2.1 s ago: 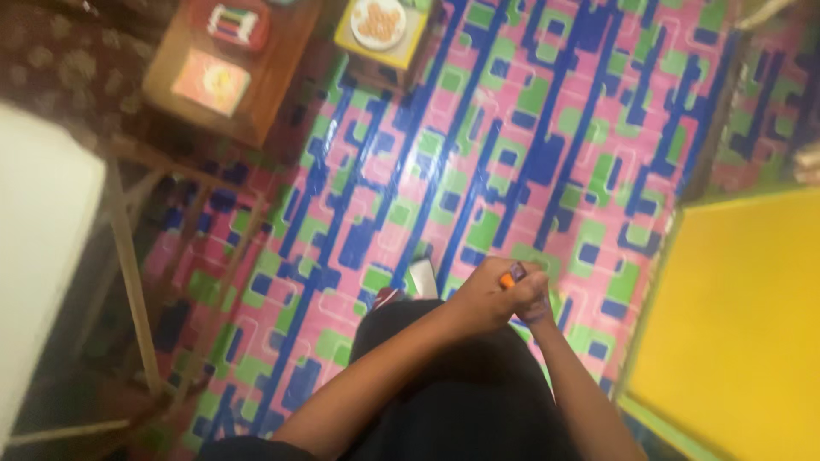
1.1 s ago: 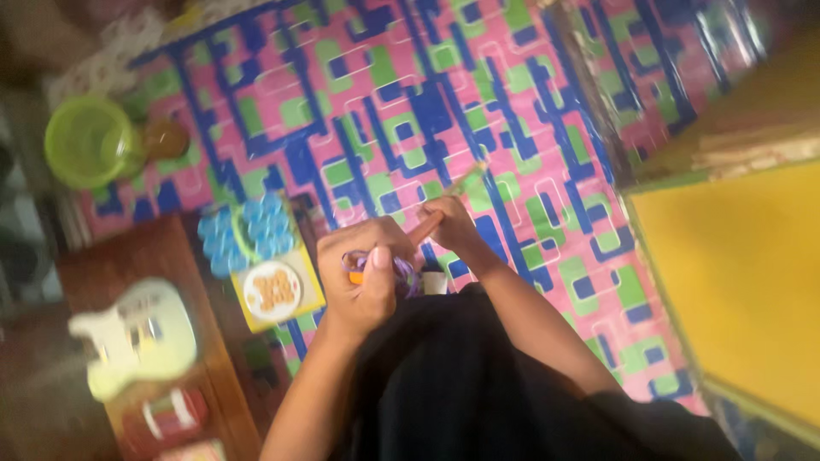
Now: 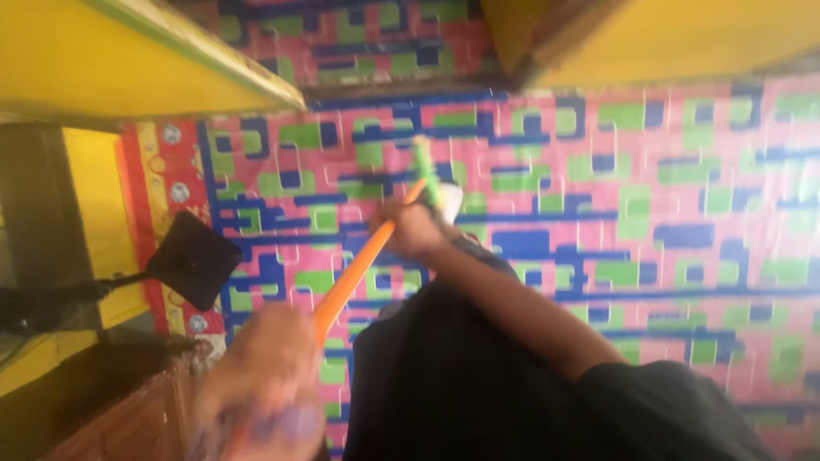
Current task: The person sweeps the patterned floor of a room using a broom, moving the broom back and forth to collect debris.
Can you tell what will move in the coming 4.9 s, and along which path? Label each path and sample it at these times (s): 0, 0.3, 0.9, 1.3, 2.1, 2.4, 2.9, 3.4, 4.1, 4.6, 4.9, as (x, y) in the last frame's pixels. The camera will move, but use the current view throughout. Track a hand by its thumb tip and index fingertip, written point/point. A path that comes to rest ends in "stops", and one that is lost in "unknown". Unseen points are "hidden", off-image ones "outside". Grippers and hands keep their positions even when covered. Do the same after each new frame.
orange-handled broom with green head: (372, 248) (346, 136) (490, 120) (437, 93) (337, 95) (459, 115) (348, 89) (233, 97) (452, 109) (345, 100) (211, 100)
left hand: (222, 401)/(283, 344) (278, 139)/(300, 162) (419, 85)/(438, 103) (312, 41)/(332, 73) (224, 60)/(251, 81) (399, 95)/(414, 108) (210, 54)/(233, 83) (102, 65)/(141, 102) (390, 80)/(403, 100) (211, 61)/(231, 92) outside/(35, 123)
right hand: (373, 234)/(376, 226) (342, 157)/(345, 154) (515, 135)/(519, 136) (456, 125)/(454, 121) (350, 121)/(359, 123) (479, 128)/(479, 128) (364, 117)/(359, 111) (250, 114)/(262, 124) (456, 131)/(463, 120) (370, 129)/(373, 125) (246, 135)/(248, 132)

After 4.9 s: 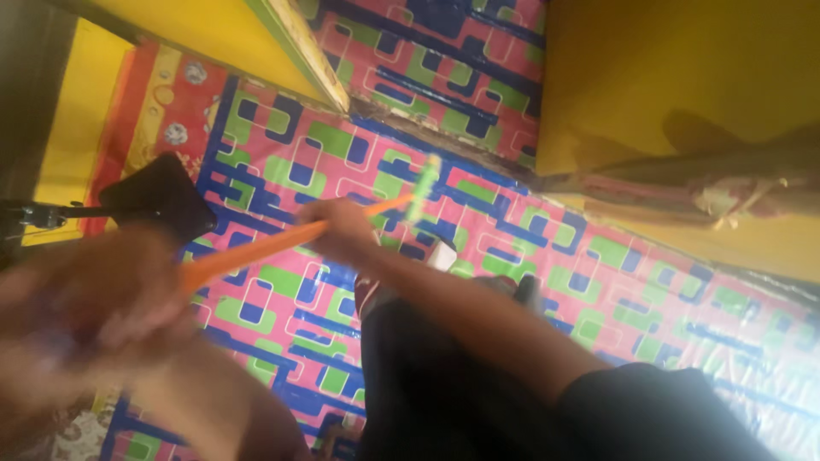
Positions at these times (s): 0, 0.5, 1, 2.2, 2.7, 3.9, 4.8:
orange-handled broom with green head: (297, 236) (418, 227) (525, 235) (391, 298) (445, 307) (528, 342) (300, 322)
left hand: (47, 321)/(97, 324) (336, 206)/(351, 245) (454, 190)/(456, 201) (256, 296)/(291, 320) (330, 274)/(338, 267) (487, 329)/(485, 335) (89, 399)/(167, 412)
right hand: (305, 235)/(308, 232) (412, 233)/(414, 222) (529, 236)/(533, 234) (395, 291)/(393, 281) (445, 308)/(451, 295) (533, 337)/(543, 332) (294, 300)/(294, 285)

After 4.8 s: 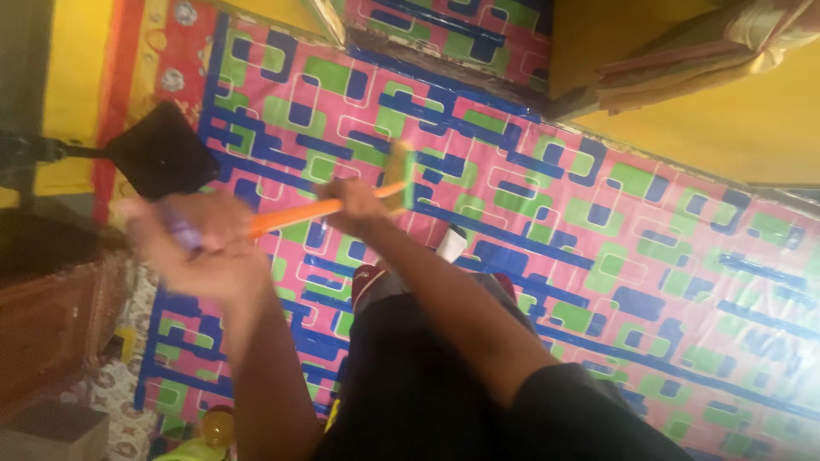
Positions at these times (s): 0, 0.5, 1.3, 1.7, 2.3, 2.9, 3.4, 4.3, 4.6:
orange-handled broom with green head: (323, 209) (507, 244) (319, 275) (456, 263) (473, 255) (230, 314) (450, 314) (266, 349) (406, 303)
left hand: (126, 219)/(201, 249) (462, 211)/(465, 238) (208, 361)/(240, 385) (394, 265)/(412, 292) (385, 222)/(396, 223) (39, 420)/(99, 424) (382, 304)/(391, 320) outside (312, 301)/(329, 319)
right hand: (314, 207)/(314, 193) (501, 236)/(499, 228) (311, 259)/(320, 255) (443, 245)/(451, 238) (477, 252)/(480, 248) (243, 285)/(248, 286) (452, 306)/(455, 294) (267, 315)/(270, 311) (408, 288)/(409, 284)

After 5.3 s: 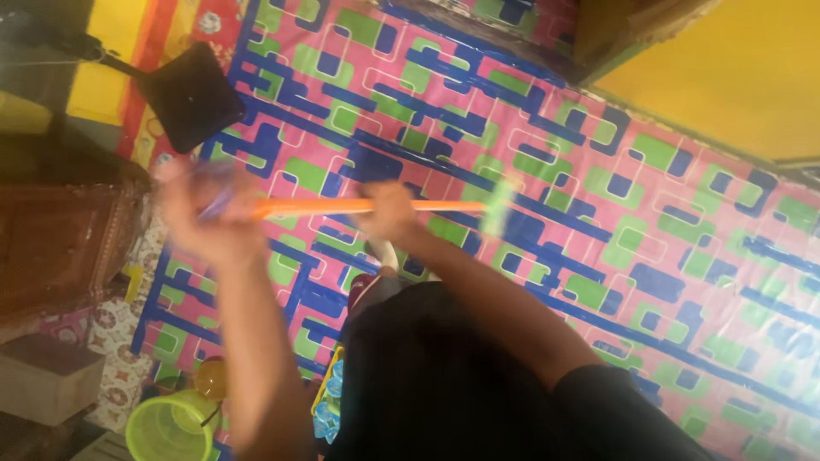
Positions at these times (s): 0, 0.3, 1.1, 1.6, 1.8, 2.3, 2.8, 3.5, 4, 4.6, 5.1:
orange-handled broom with green head: (356, 206) (297, 203) (462, 235) (297, 202) (392, 212) (544, 283) (238, 263) (418, 316) (403, 320) (336, 328) (473, 336)
left hand: (170, 169)/(198, 203) (181, 215)/(198, 241) (367, 198)/(381, 206) (175, 248)/(202, 248) (293, 209)/(306, 211) (435, 250)/(442, 258) outside/(13, 319) (355, 297)/(372, 318) (290, 297)/(289, 286) (195, 362)/(224, 367) (375, 292)/(402, 307)
right hand: (353, 211)/(353, 200) (297, 202)/(297, 197) (450, 243)/(458, 230) (291, 201)/(293, 190) (389, 211)/(387, 200) (495, 274)/(502, 267) (253, 259)/(249, 245) (426, 302)/(424, 300) (396, 316)/(400, 302) (345, 319)/(350, 312) (481, 330)/(487, 326)

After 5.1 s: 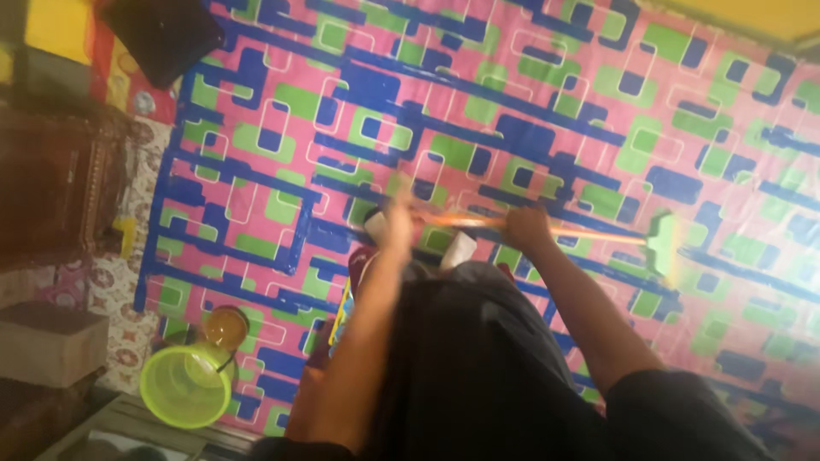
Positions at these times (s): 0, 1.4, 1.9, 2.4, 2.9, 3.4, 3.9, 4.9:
orange-handled broom with green head: (500, 225) (481, 190) (326, 237) (491, 208) (567, 213) (458, 217) (625, 272) (606, 338)
left hand: (398, 181)/(426, 198) (384, 150)/(402, 177) (126, 299)/(196, 332) (429, 194)/(435, 206) (507, 176)/(513, 190) (371, 200)/(390, 198) (599, 259)/(603, 277) (626, 437)/(628, 439)
right hand: (506, 226)/(511, 223) (475, 191)/(472, 182) (298, 237)/(329, 236) (482, 218)/(478, 203) (561, 214)/(555, 202) (430, 212)/(433, 210) (601, 269)/(596, 257) (549, 320)/(545, 314)

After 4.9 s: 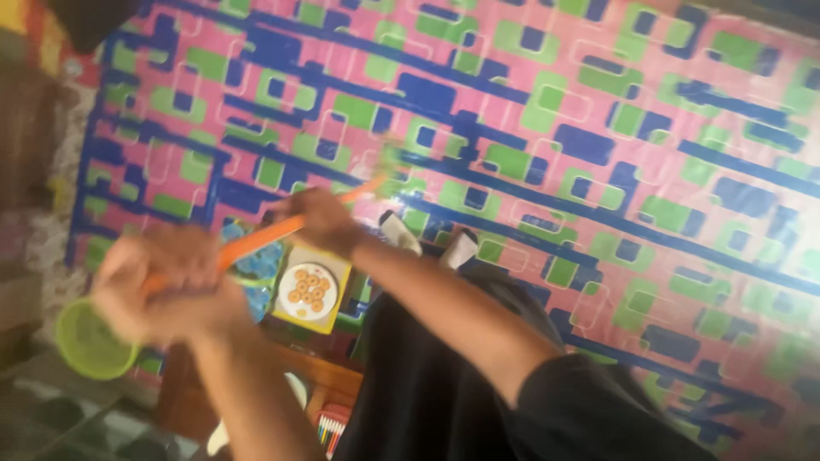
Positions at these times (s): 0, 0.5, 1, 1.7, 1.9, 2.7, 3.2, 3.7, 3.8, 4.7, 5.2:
orange-handled broom with green head: (287, 228) (501, 228) (416, 218) (416, 224) (483, 232) (287, 198) (501, 210) (448, 156) (388, 136) (433, 129) (339, 63)
left hand: (126, 259)/(175, 279) (438, 206)/(445, 220) (310, 196)/(318, 212) (318, 218)/(343, 238) (414, 218)/(427, 236) (98, 204)/(153, 241) (444, 192)/(449, 206) (341, 88)/(356, 120) (259, 62)/(275, 101) (364, 73)/(375, 99) outside/(196, 17)
right hand: (279, 226)/(286, 223) (497, 224)/(500, 210) (419, 226)/(420, 221) (412, 228)/(410, 222) (480, 234)/(483, 226) (285, 193)/(290, 190) (501, 209)/(497, 203) (437, 159)/(445, 154) (382, 146)/(380, 132) (445, 141)/(448, 132) (341, 90)/(356, 87)

